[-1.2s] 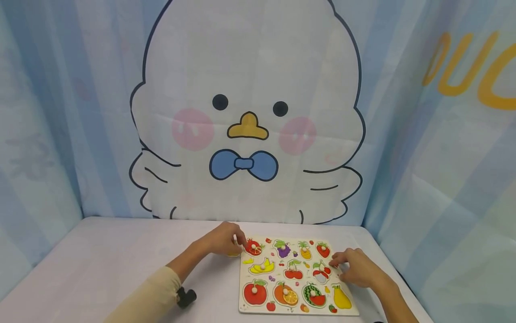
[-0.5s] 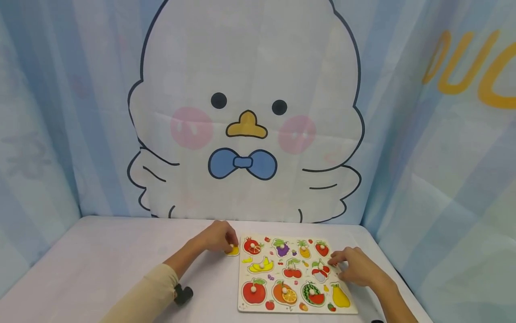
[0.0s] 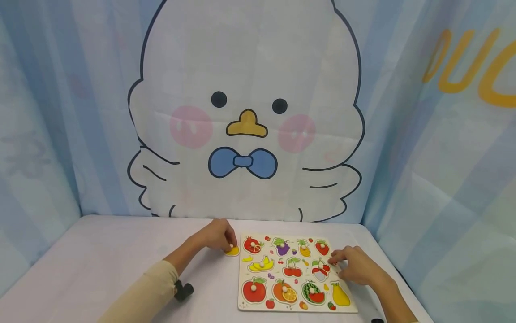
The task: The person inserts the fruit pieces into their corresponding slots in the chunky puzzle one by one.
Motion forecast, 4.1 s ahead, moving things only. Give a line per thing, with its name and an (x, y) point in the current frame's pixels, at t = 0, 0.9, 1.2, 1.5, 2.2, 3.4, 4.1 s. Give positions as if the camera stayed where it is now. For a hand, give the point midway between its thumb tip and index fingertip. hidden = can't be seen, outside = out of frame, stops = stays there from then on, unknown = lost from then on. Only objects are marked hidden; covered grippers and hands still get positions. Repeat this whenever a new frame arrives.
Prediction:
yellow pear puzzle piece: (232, 250) (241, 255) (252, 257) (264, 261) (297, 275) (336, 300) (342, 298)
left hand: (236, 247) (245, 249) (256, 252) (268, 256) (300, 270) (338, 294) (342, 291)

